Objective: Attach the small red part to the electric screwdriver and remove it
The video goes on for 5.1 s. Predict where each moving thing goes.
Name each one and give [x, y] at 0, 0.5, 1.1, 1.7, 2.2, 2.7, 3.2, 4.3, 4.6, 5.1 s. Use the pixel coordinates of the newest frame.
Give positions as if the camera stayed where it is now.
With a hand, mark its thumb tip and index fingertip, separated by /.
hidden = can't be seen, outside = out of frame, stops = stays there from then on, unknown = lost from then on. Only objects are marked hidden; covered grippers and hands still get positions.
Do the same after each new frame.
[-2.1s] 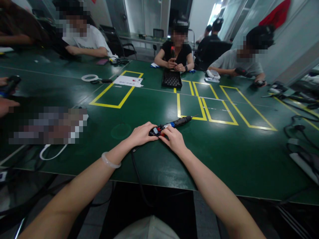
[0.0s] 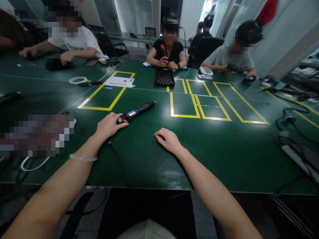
black and blue electric screwdriver: [136, 112] [117, 106] [115, 107] [115, 107] [115, 107] [116, 107] [120, 108] [162, 126] [162, 126] [160, 124]
small red part: [125, 121] [109, 116] [119, 111] [152, 134] [153, 134] [153, 135] [153, 136] [153, 136] [151, 134] [148, 132]
left hand: [128, 123]/[123, 115] [111, 118]/[103, 109] [118, 110]/[119, 110] [153, 130]/[154, 131] [153, 136]/[153, 134] [115, 118]/[101, 110] [118, 121]/[111, 116] [151, 139]/[151, 129] [154, 139]/[151, 129] [149, 134]/[146, 125]

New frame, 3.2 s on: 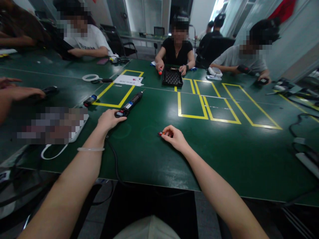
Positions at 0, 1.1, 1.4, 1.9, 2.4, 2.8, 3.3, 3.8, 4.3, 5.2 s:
black and blue electric screwdriver: [130, 105] [171, 125] [172, 125] [169, 123] [140, 107] [134, 105] stops
small red part: [160, 134] [161, 134] [159, 133] [156, 130] [131, 116] [125, 115] [138, 120] [154, 127] [162, 134] [161, 133]
left hand: [127, 118]/[120, 113] [159, 138]/[159, 128] [162, 137]/[159, 128] [157, 133]/[154, 123] [134, 118]/[127, 113] [128, 116]/[122, 108] [126, 114]/[124, 114] [155, 125]/[157, 117] [162, 135]/[159, 134] [127, 117]/[119, 114]

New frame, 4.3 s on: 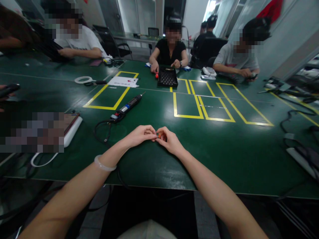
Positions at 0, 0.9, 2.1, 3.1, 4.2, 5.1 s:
black and blue electric screwdriver: [127, 108] [127, 108] [164, 127] [166, 126] [127, 108] [124, 108]
small red part: [158, 135] [157, 134] [157, 137] hidden [120, 117] [130, 116]
left hand: [158, 136]/[155, 135] [123, 120]/[115, 117] [151, 141]/[154, 130] [158, 140]/[155, 131] [123, 119]/[116, 116] [128, 114]/[129, 113]

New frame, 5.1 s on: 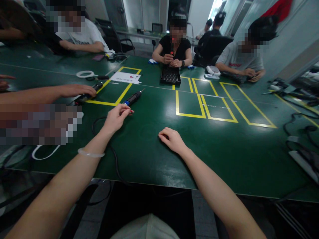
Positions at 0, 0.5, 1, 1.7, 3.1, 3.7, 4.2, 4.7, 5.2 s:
black and blue electric screwdriver: [127, 102] [127, 102] [127, 102] [125, 104] [168, 123] [169, 122] [170, 122] [152, 115] [125, 103]
small red part: [132, 112] [157, 136] [158, 132] [159, 132] [160, 132] [160, 132] [159, 131] [139, 124] [116, 113]
left hand: [130, 110]/[131, 109] [161, 131]/[164, 124] [159, 133]/[158, 132] [122, 118]/[114, 114] [156, 136]/[155, 126] [158, 137]/[157, 125] [159, 133]/[156, 124] [141, 126]/[138, 116] [120, 115]/[112, 112]
right hand: [160, 136]/[159, 138] [157, 136]/[159, 133] [159, 134]/[161, 132] [161, 133]/[161, 130] [161, 135]/[161, 133] [160, 134]/[159, 134] [161, 132]/[163, 133] stops

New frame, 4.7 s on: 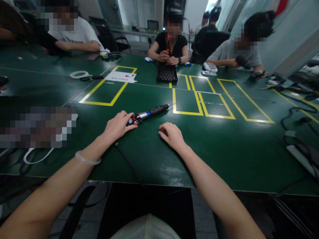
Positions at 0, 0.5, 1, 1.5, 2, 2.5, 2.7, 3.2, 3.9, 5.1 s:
black and blue electric screwdriver: [147, 114] [119, 103] [116, 103] [116, 103] [116, 103] [116, 103] [116, 103] [116, 103] [116, 103] hidden
small red part: [136, 123] [112, 113] [129, 118] [151, 124] [156, 129] [158, 128] [158, 128] [158, 128] [161, 126] [160, 129]
left hand: [137, 125]/[134, 116] [116, 115]/[107, 112] [112, 112]/[109, 109] [152, 119]/[154, 120] [156, 124]/[157, 125] [158, 129]/[158, 128] [158, 130]/[158, 127] [158, 132]/[158, 129] [149, 125]/[149, 118] unknown

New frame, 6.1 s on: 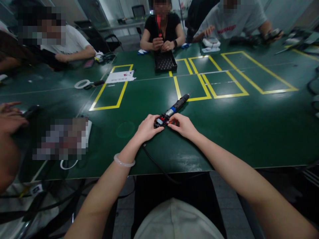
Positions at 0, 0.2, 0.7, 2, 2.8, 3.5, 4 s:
black and blue electric screwdriver: [172, 110] [173, 111] [173, 111] [151, 107] [121, 104] stops
small red part: [168, 123] [168, 124] [167, 123] [143, 118] [117, 116] [115, 113] [138, 116]
left hand: [162, 128]/[161, 117] [164, 129]/[162, 118] [164, 128]/[163, 118] [144, 120]/[138, 111] [119, 117]/[108, 111] [118, 114]/[114, 112] [138, 112]/[139, 111]

